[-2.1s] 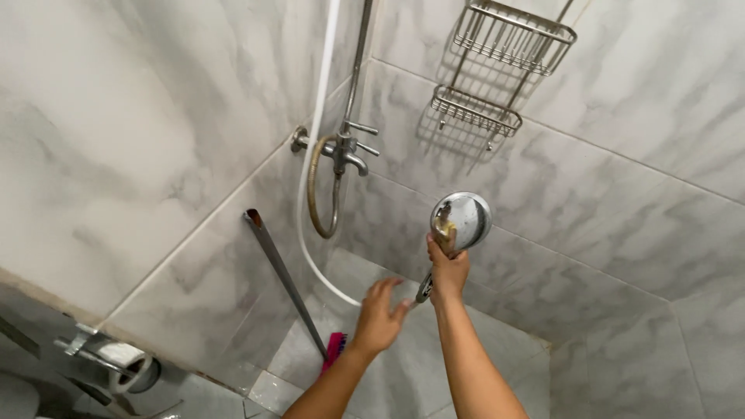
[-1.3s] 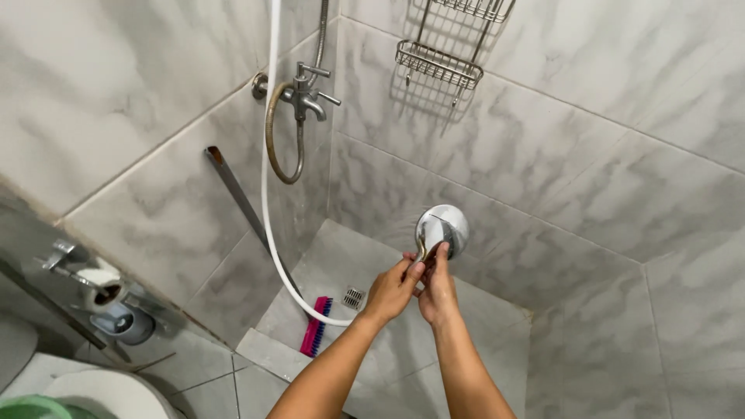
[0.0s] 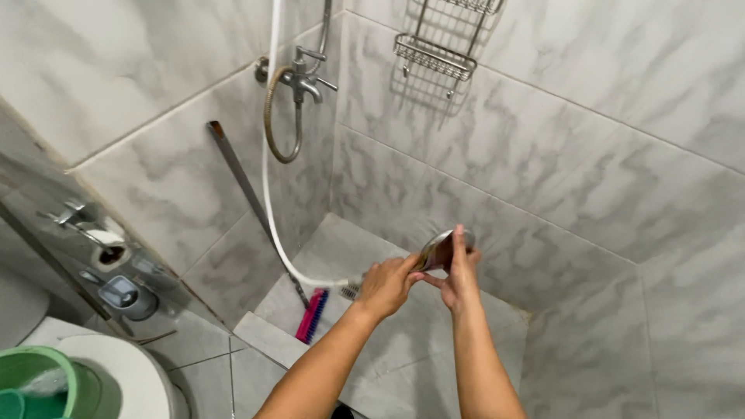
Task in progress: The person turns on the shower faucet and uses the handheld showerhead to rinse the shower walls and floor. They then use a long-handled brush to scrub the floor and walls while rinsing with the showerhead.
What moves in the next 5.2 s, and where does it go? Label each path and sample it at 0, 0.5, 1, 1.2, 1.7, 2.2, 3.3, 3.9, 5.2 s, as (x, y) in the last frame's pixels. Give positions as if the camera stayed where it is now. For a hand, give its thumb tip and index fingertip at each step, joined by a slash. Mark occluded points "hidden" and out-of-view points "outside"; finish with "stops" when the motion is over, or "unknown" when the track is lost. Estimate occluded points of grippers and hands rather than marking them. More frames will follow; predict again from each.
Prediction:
chrome handheld showerhead: (433, 255) (476, 289) (438, 239) (365, 198) (357, 201) (330, 211) (271, 176) (268, 169) (280, 157)
flexible metal hose: (281, 157) (281, 157) (281, 157) (281, 157) (273, 153) (298, 39) (298, 147) stops
left hand: (421, 276)/(422, 260) (451, 298)/(460, 283) (397, 279)/(399, 266) (351, 258)/(354, 244) (315, 263)/(321, 248) (314, 259)/(319, 246) (303, 224)/(299, 213) (301, 219)/(297, 206) (304, 213)/(302, 201)
right hand: (459, 223)/(468, 242) (504, 267)/(522, 288) (439, 201)/(476, 215) (371, 169)/(389, 165) (267, 120)/(279, 123) (319, 49)/(322, 40) (339, 127)/(347, 109) (339, 121)/(342, 83) (346, 99)/(341, 103)

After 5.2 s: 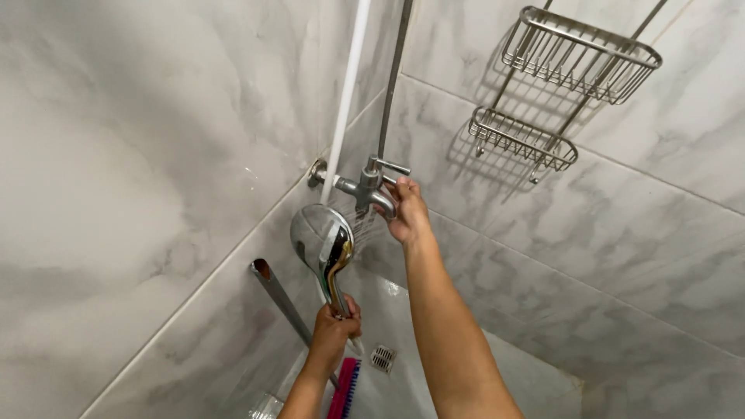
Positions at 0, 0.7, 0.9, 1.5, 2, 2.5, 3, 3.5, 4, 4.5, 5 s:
chrome handheld showerhead: (326, 253) (532, 340) (598, 380) (647, 386) (672, 391) (634, 392) (630, 367) (655, 309) outside (742, 158) (714, 115)
white shower hose: (332, 169) (332, 169) (341, 320) (332, 360) (345, 401) (309, 370) (313, 339) (358, 319) (459, 314) (442, 322) (425, 305)
left hand: (356, 325)/(354, 312) (453, 356)/(470, 335) (494, 399)/(511, 378) (477, 406)/(468, 396) (489, 401)/(479, 397) (459, 382)/(452, 380) (463, 377)/(465, 370) (495, 345)/(494, 335) (557, 300)/(558, 288) (554, 277)/(552, 264) (546, 266)/(542, 255)
right hand: (405, 177)/(397, 179) (487, 341)/(479, 338) (559, 370)/(567, 379) (615, 367)/(617, 375) (644, 373)/(651, 384) (598, 371)/(613, 386) (603, 356)/(608, 363) (626, 302)/(633, 308) outside (702, 156)/(719, 162) (673, 126)/(701, 121)

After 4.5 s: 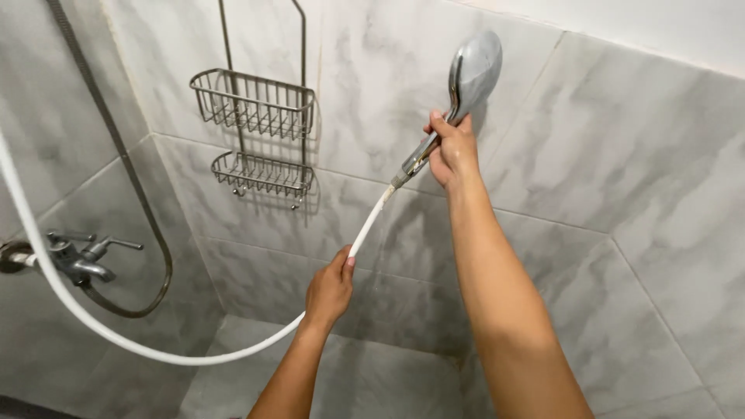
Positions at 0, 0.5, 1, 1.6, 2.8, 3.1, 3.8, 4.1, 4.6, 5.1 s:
chrome handheld showerhead: (461, 102) (406, 76) (464, 108) (552, 165) (499, 366) (493, 380) outside outside outside outside
white shower hose: (175, 360) (151, 356) (139, 362) (193, 342) (162, 385) (154, 415) outside (157, 417) (177, 410) (197, 406)
left hand: (350, 260)/(355, 248) (340, 253)/(345, 242) (342, 254)/(350, 244) (391, 274)/(395, 266) (345, 356)/(350, 351) (333, 369)/(337, 363) (331, 406)/(335, 399) (331, 403)/(335, 397) (347, 407)/(352, 402) (369, 404)/(374, 397)
right hand: (435, 110)/(449, 111) (383, 94)/(402, 83) (438, 114)/(456, 115) (527, 169)/(536, 172) (484, 356)/(476, 361) (472, 370)/(466, 376) outside outside outside outside

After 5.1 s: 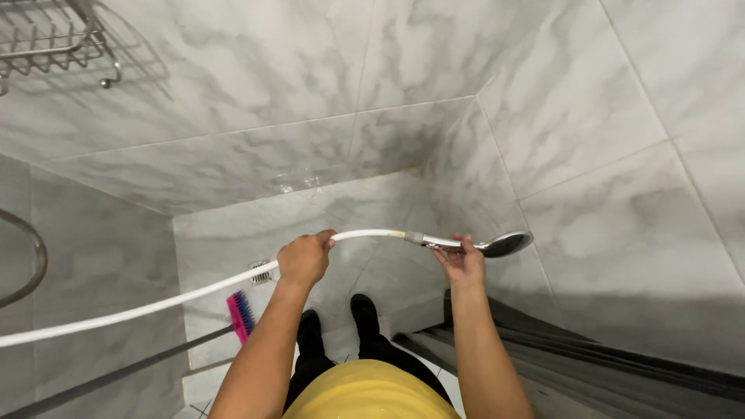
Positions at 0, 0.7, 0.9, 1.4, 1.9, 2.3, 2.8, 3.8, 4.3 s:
chrome handheld showerhead: (488, 247) (495, 226) (493, 234) (494, 250) (504, 244) (515, 245) (511, 195) (593, 34) outside
white shower hose: (163, 305) (181, 301) (184, 293) (194, 283) (196, 284) (206, 280) (209, 288) (224, 267) (198, 218)
left hand: (329, 243)/(334, 236) (336, 237)/(339, 230) (338, 236)/(340, 229) (342, 229)/(342, 223) (343, 226)/(343, 219) (352, 223)/(354, 216) (350, 232)/(353, 227) (341, 176)/(343, 163) (294, 158)/(294, 139)
right hand: (470, 235)/(463, 236) (477, 220)/(475, 222) (475, 226)/(472, 227) (473, 237)/(472, 236) (483, 231)/(486, 233) (493, 233)/(498, 241) (486, 196)/(488, 198) (532, 57)/(549, 57) outside

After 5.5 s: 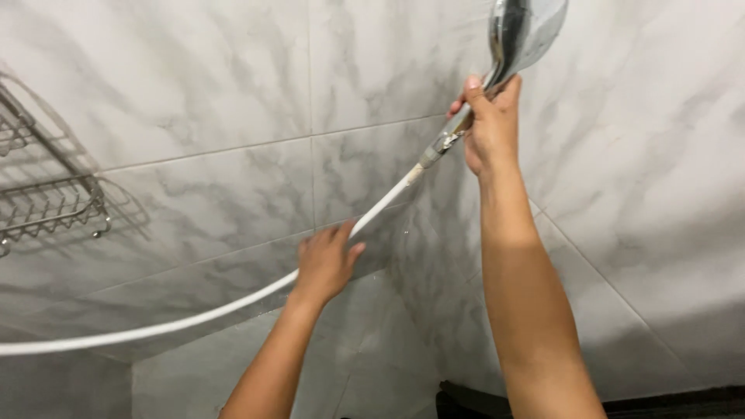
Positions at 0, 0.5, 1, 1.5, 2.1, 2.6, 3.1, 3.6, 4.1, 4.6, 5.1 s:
chrome handheld showerhead: (508, 64) (519, 74) (494, 28) (416, 22) (454, 24) (475, 36) (474, 65) (482, 144) (717, 208) outside (631, 371)
white shower hose: (209, 315) (231, 284) (250, 352) (245, 365) (245, 350) (244, 414) outside (240, 418) (307, 402) (355, 413) (327, 353)
left hand: (361, 246)/(351, 221) (468, 149)/(456, 127) (465, 91)/(481, 97) (398, 54)/(436, 61) (429, 72)/(465, 85) (443, 91)/(477, 114) (431, 128)/(460, 152) (439, 197)/(453, 219) (597, 244)/(597, 272) (661, 326)/(653, 341) (558, 368)/(541, 351)
right hand: (471, 80)/(487, 73) (483, 87)/(495, 89) (485, 154)/(480, 124) (463, 201)/(464, 161) (475, 207)/(460, 176) (476, 208)/(458, 177) (465, 217)/(453, 189) (467, 262)/(458, 242) (470, 296)/(476, 271) (500, 329)/(503, 310) (574, 407)/(572, 388)

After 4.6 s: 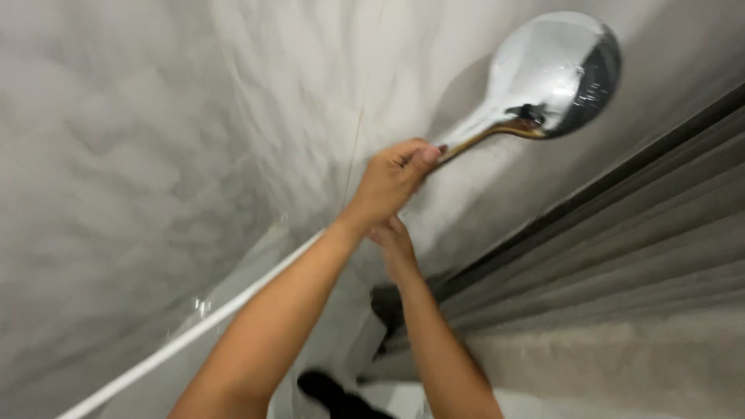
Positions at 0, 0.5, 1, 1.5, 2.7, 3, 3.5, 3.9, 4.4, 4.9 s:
chrome handheld showerhead: (518, 107) (451, 206) (417, 205) (456, 250) (453, 232) (454, 201) (434, 199) (410, 206) (382, 176) (410, 215)
white shower hose: (198, 331) (183, 301) (179, 331) (203, 307) (218, 297) (221, 294) (208, 310) (201, 339) (192, 362) (200, 321)
left hand: (434, 150)/(437, 166) (401, 228)/(390, 222) (382, 236)/(369, 230) (412, 265)/(400, 257) (408, 243)/(397, 237) (411, 220)/(398, 212) (392, 221)/(382, 220) (374, 231)/(366, 231) (357, 212)/(353, 219) (379, 238)/(366, 237)
right hand: (373, 225)/(374, 210) (450, 264)/(447, 251) (472, 267)/(464, 257) (497, 252)/(495, 246) (490, 239)/(495, 230) (498, 208)/(503, 192) (472, 202)/(475, 188) (446, 207)/(449, 192) (434, 200)/(437, 179) (456, 220)/(460, 209)

